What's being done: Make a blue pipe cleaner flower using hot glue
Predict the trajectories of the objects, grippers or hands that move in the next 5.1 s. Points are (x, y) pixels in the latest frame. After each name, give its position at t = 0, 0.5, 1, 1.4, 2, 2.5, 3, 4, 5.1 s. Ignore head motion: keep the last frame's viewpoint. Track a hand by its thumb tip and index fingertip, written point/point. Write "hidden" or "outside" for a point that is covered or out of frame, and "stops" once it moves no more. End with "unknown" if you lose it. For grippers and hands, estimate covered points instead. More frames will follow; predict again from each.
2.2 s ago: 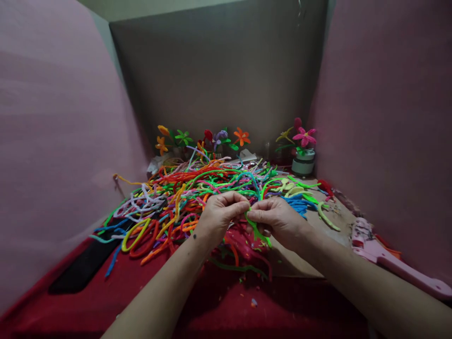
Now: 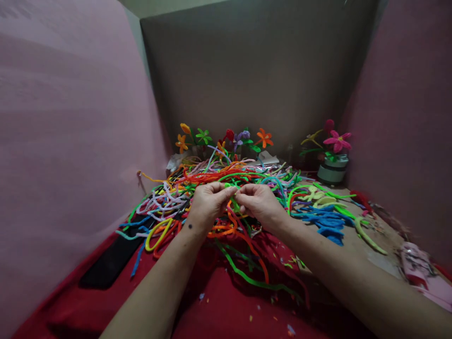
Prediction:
left hand: (239, 187)/(230, 198) (239, 192)/(237, 201) (237, 191)/(232, 199) (237, 192)/(231, 200) (238, 190)/(232, 196) (237, 188)/(235, 193) (243, 196)/(238, 192) (231, 196)/(236, 179) (231, 186)/(226, 192)
right hand: (234, 196)/(238, 202) (239, 199)/(238, 199) (237, 200)/(239, 207) (235, 201)/(237, 208) (232, 201)/(237, 207) (234, 205)/(246, 209) (237, 186)/(246, 198) (237, 189)/(245, 197) (233, 201)/(233, 202)

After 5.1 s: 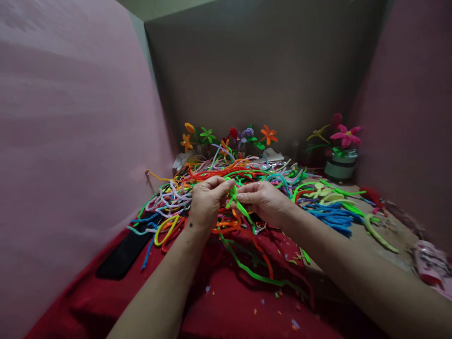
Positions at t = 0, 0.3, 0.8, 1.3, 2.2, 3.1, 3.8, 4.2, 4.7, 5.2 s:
green pipe cleaner leaf: (234, 197) (234, 197) (236, 190) (242, 186) (243, 186) (243, 184) (240, 187) (242, 190) (238, 187) (242, 192)
left hand: (234, 183)/(229, 189) (236, 182)/(231, 189) (238, 185)/(235, 189) (243, 190)/(238, 184) (240, 188)/(239, 187) (241, 186)/(241, 180) (245, 187)/(242, 187) (243, 191)/(244, 195) (241, 185)/(239, 187) (246, 192)/(241, 188)
right hand: (236, 198)/(237, 199) (235, 195)/(237, 200) (235, 191)/(244, 201) (241, 183)/(245, 193) (241, 186)/(245, 191) (240, 188)/(247, 196) (243, 189)/(245, 193) (247, 192)/(250, 197) (239, 189)/(242, 201) (244, 196)/(245, 200)

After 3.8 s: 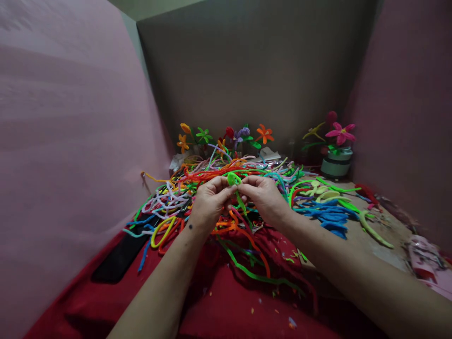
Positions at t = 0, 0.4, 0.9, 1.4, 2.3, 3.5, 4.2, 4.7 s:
green pipe cleaner leaf: (236, 186) (238, 189) (233, 187) (237, 192) (237, 195) (236, 197) stops
right hand: (239, 189)/(241, 193) (242, 192)/(245, 197) (235, 189)/(238, 201) (239, 196)/(240, 200) (236, 203)/(235, 208) (238, 199)/(241, 204) (236, 195)/(242, 194) (239, 198)/(241, 198)

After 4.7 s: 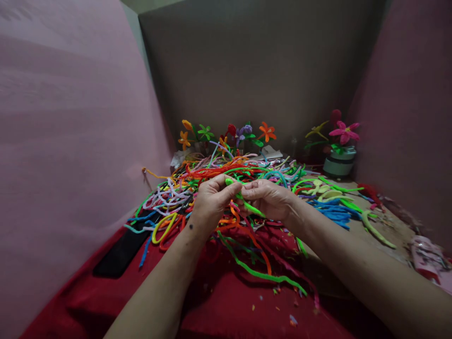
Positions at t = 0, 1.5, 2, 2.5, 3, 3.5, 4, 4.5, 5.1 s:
green pipe cleaner leaf: (241, 196) (241, 188) (240, 185) (240, 185) (240, 186) (233, 194) (232, 199) (233, 203) (235, 189)
left hand: (243, 185)/(241, 190) (243, 188)/(237, 191) (241, 185)/(236, 191) (238, 183)/(237, 194) (237, 182)/(233, 186) (233, 179)/(235, 186) (234, 191)/(234, 197) (235, 189)/(231, 197) (235, 186)/(236, 189)
right hand: (241, 195)/(244, 196) (241, 189)/(246, 190) (240, 185)/(243, 185) (238, 187)/(245, 189) (237, 190)/(245, 195) (230, 198)/(237, 200) (227, 204)/(231, 205) (226, 202)/(229, 204) (232, 196)/(241, 204)

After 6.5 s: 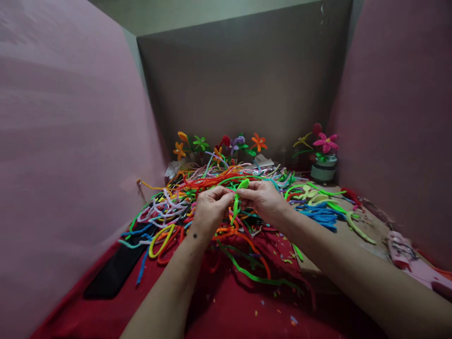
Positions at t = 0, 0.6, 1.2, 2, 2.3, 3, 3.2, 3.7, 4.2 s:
green pipe cleaner leaf: (239, 193) (240, 187) (238, 191) (241, 190) (244, 189) (244, 191) (246, 187) (234, 195) (249, 184)
left hand: (235, 194)/(235, 201) (241, 193)/(239, 198) (239, 195)/(235, 199) (235, 195)/(237, 198) (238, 198)/(242, 200) (235, 200)/(236, 202) (239, 198)/(240, 199) (232, 191)/(242, 210) (240, 194)/(243, 207)
right hand: (235, 190)/(242, 197) (238, 190)/(240, 195) (240, 183)/(242, 194) (238, 195)/(239, 198) (240, 195)/(240, 196) (242, 196)/(238, 200) (242, 193)/(246, 197) (239, 193)/(237, 194) (245, 191)/(243, 194)

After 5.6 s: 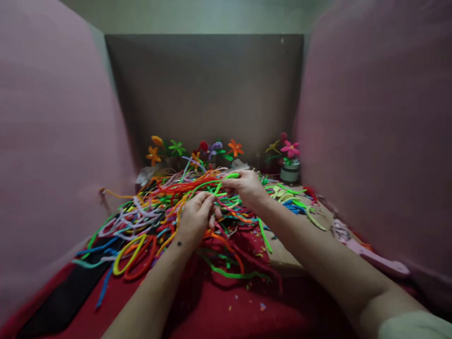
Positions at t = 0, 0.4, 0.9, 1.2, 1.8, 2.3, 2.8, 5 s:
green pipe cleaner leaf: (223, 182) (239, 185) (278, 178) (290, 177) (298, 186) (298, 186) (298, 186) hidden
long green pipe cleaner: (263, 232) (263, 232) (263, 232) (263, 232) (263, 232) (263, 232) (263, 232) (292, 171)
left hand: (219, 196)/(219, 202) (234, 202)/(231, 209) (275, 194)/(270, 201) (290, 187)/(288, 192) (298, 184)/(294, 184) (280, 197)/(278, 197) (238, 252)/(247, 234) unknown
right hand: (220, 182)/(224, 183) (242, 182)/(244, 186) (311, 163)/(311, 164) (333, 163)/(326, 163) (290, 201)/(283, 204) (286, 204)/(280, 208) (278, 210)/(273, 213) (288, 185)/(288, 186)

